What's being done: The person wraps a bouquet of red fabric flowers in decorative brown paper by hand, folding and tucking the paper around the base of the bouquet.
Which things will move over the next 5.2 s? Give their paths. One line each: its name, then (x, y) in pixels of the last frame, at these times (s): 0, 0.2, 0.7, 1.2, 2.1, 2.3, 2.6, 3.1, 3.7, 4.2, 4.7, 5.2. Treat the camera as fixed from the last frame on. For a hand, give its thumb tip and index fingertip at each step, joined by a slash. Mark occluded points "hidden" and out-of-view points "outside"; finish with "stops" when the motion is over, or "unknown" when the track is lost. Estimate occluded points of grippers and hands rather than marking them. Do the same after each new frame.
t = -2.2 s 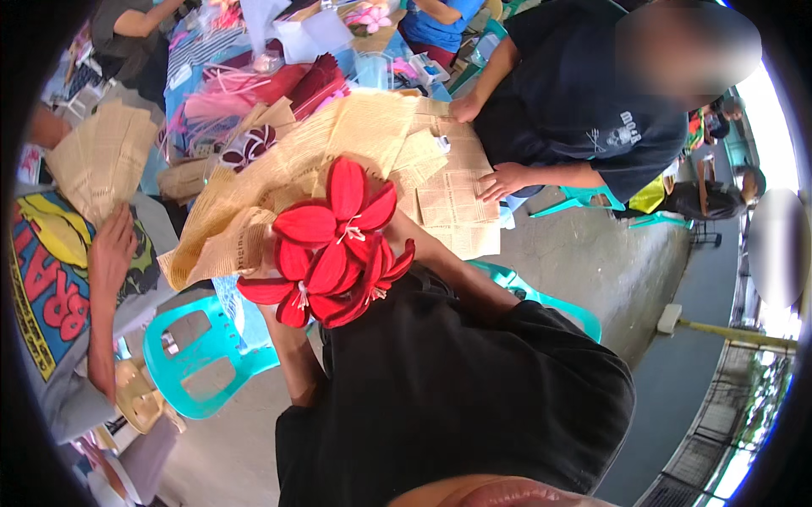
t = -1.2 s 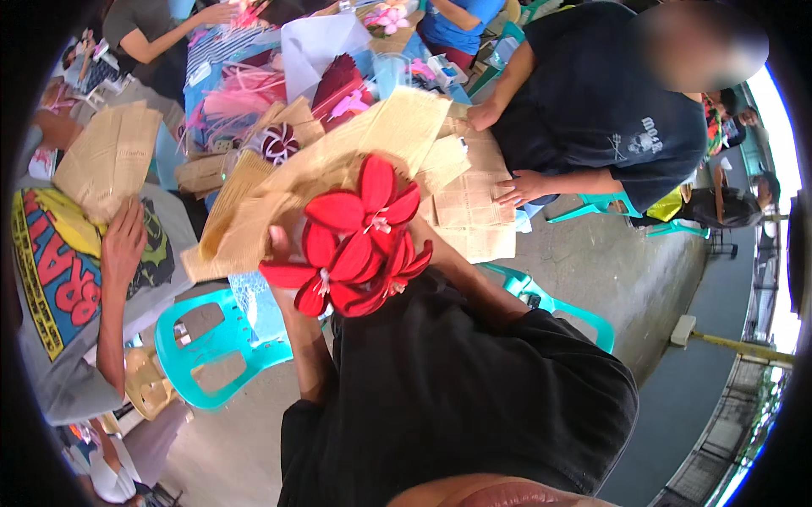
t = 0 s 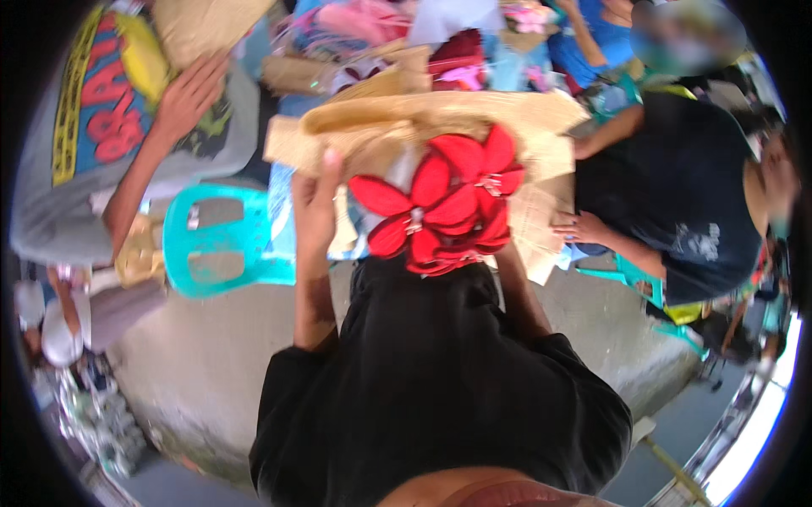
red flower bouquet with brown paper wrap: (431, 177) (430, 164) (435, 158) (437, 157) (425, 164) (434, 161) (461, 152) (438, 131) (447, 123) (444, 121) (453, 127) (449, 145)
left hand: (328, 156)/(339, 148) (326, 158)/(341, 151) (353, 181)/(354, 164) (389, 201)/(375, 173) (388, 220)/(362, 181) (391, 209)/(377, 183) (404, 222)/(393, 164) (379, 180)/(371, 145) (393, 175)/(391, 148) (404, 168)/(379, 136) (424, 184)/(406, 140) (416, 194)/(392, 159)
right hand: (454, 229)/(466, 164) (453, 232)/(462, 162) (452, 221)/(461, 159) (456, 205)/(459, 164) (451, 212)/(453, 188) (484, 201)/(473, 168) (486, 191)/(470, 156) (460, 174)/(448, 132) (467, 170)/(452, 136) (484, 166)/(471, 137) (462, 178)/(469, 156) (479, 177)/(469, 153)

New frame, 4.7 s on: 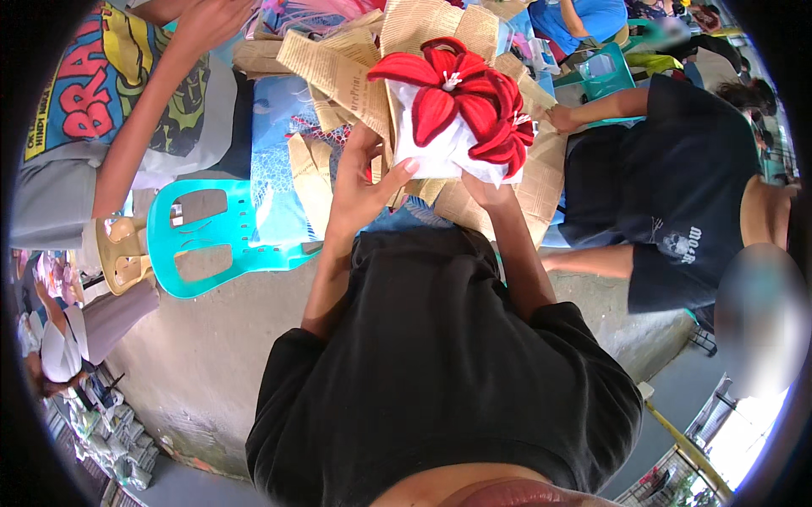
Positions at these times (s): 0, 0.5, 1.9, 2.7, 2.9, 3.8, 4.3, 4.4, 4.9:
red flower bouquet with brown paper wrap: (441, 101) (437, 120) (411, 118) (397, 146) (396, 165) (345, 179) (471, 170) (470, 164) (458, 154)
left hand: (414, 162)/(393, 117) (406, 173)/(379, 137) (350, 159)/(350, 160) (369, 181)/(369, 174) (377, 202)/(380, 195) (359, 226)/(349, 212) (469, 237)/(449, 187) (467, 244)/(428, 176) (351, 215)/(362, 172)
right hand: (451, 153)/(457, 130) (469, 152)/(457, 127) (446, 181)/(452, 144) (425, 180)/(427, 155) (427, 190)/(426, 165) (501, 221)/(495, 214) (487, 219)/(496, 190) (495, 220)/(499, 189) (482, 200)/(486, 172)

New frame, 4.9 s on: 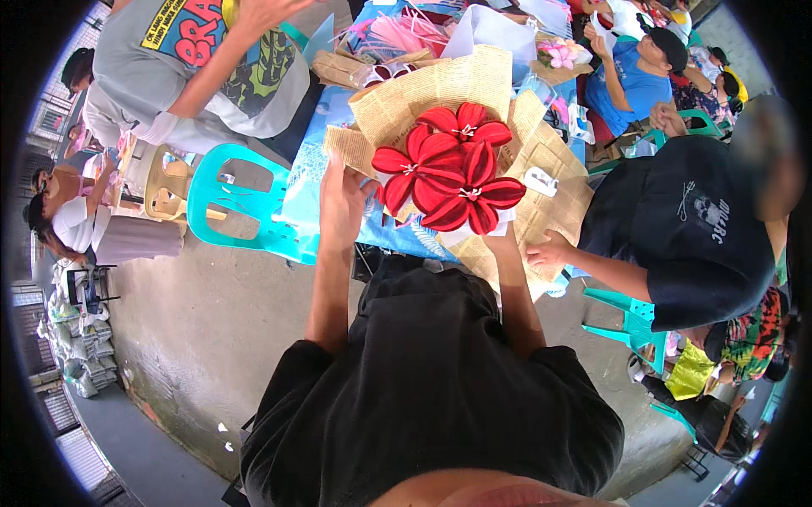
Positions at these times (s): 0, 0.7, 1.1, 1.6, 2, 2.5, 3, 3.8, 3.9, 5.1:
red flower bouquet with brown paper wrap: (441, 150) (444, 156) (447, 161) (467, 166) (477, 159) (461, 167) (459, 176) (459, 181) (450, 184) (469, 157)
left hand: (331, 156)/(357, 139) (372, 123)/(371, 121) (381, 121)/(385, 110) (411, 134)/(419, 96) (434, 119)/(442, 89) (491, 90)/(473, 79) (508, 94)/(494, 87) (496, 101)/(503, 94) (496, 105)/(504, 95) (348, 14)/(416, 19)
right hand: (468, 211)/(477, 185) (470, 213)/(479, 187) (471, 223)/(480, 193) (492, 221)/(500, 195) (492, 213)/(502, 189) (488, 215)/(495, 195) (482, 218)/(489, 202) (493, 222)/(476, 186) (491, 222)/(475, 186) (498, 206)/(491, 178)

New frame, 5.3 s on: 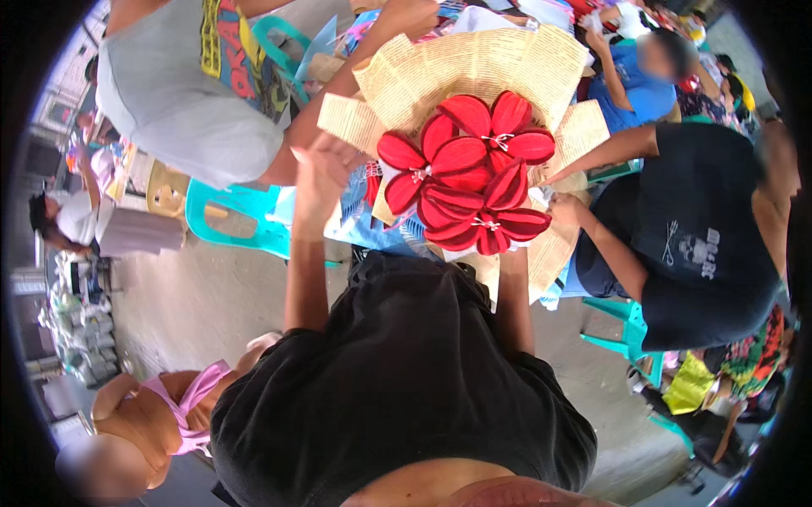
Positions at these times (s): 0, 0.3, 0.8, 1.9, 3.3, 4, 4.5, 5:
red flower bouquet with brown paper wrap: (467, 152) (447, 154) (454, 161) (463, 162) (398, 145) (383, 159) (374, 166) (372, 176)
left hand: (292, 139)/(352, 111) (358, 125)/(359, 105) (380, 135)/(386, 124) (356, 138)/(379, 122) (382, 198)/(386, 179) (363, 206)/(365, 185) (357, 208)/(355, 178) (356, 207)/(351, 172)
right hand: (488, 198)/(490, 172) (484, 186)/(484, 161) (494, 185)/(495, 161) (496, 175)/(499, 153) (455, 133)/(443, 126) (441, 110)/(424, 115) (443, 89)/(425, 90) (435, 95)/(425, 92)

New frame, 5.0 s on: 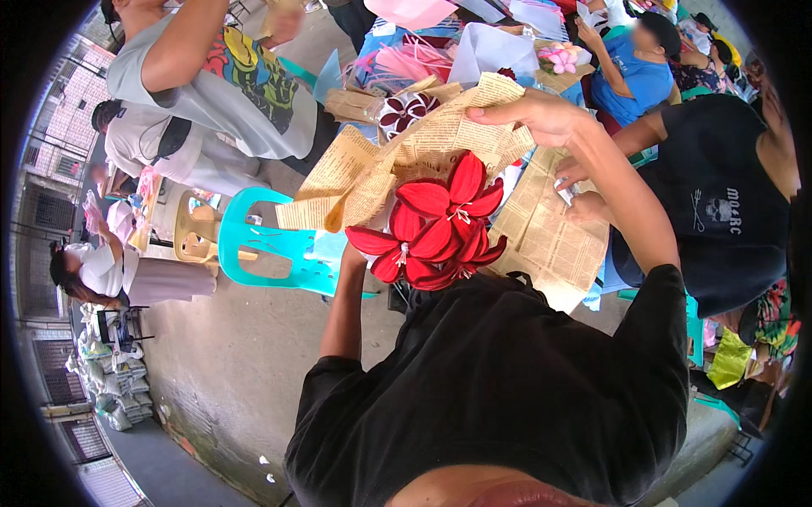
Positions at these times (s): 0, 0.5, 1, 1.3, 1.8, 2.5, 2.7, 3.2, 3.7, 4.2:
red flower bouquet with brown paper wrap: (416, 200) (426, 204) (440, 215) (445, 213) (431, 208) (455, 224) (438, 225) (461, 252) (426, 233) (397, 209)
left hand: (399, 234)/(388, 201) (407, 240)/(398, 194) (418, 248)/(410, 201) (423, 248)/(417, 198) (419, 239)/(415, 195) (422, 243)/(437, 220) (415, 246)/(434, 218) (436, 269)/(445, 234) (412, 265)/(411, 227) (372, 252)/(367, 225)
right hand: (476, 114)/(459, 112) (445, 129)/(436, 99) (426, 155)/(481, 131) (433, 149)/(474, 140) (451, 163)/(435, 129) (433, 151)/(421, 137) (409, 150)/(386, 95) (394, 197)/(379, 160) (330, 182)/(349, 155) (464, 116)/(444, 131)

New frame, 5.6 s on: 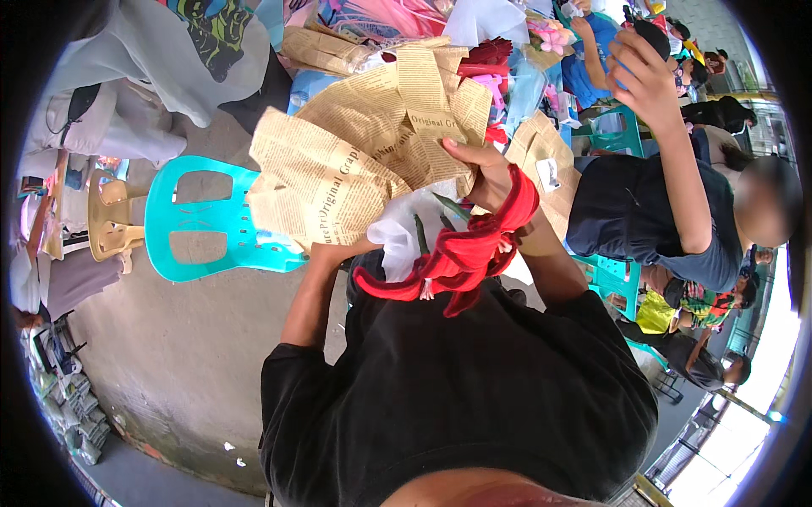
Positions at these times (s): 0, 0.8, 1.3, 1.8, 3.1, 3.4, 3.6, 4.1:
red flower bouquet with brown paper wrap: (406, 190) (398, 179) (400, 169) (400, 168) (390, 187) (372, 166) (387, 174) (433, 167)
left hand: (387, 242)/(373, 199) (369, 224)/(365, 194) (365, 220)/(359, 196) (382, 222)/(375, 187) (358, 209)/(359, 178) (347, 196)/(351, 166) (355, 196)/(360, 160) (387, 167)/(407, 135)
right hand: (451, 137)/(431, 126) (461, 115)/(444, 121) (469, 121)/(444, 118) (469, 89)/(434, 78) (476, 157)/(482, 133) (433, 169)/(433, 144) (433, 150)/(412, 123) (451, 172)/(366, 103)

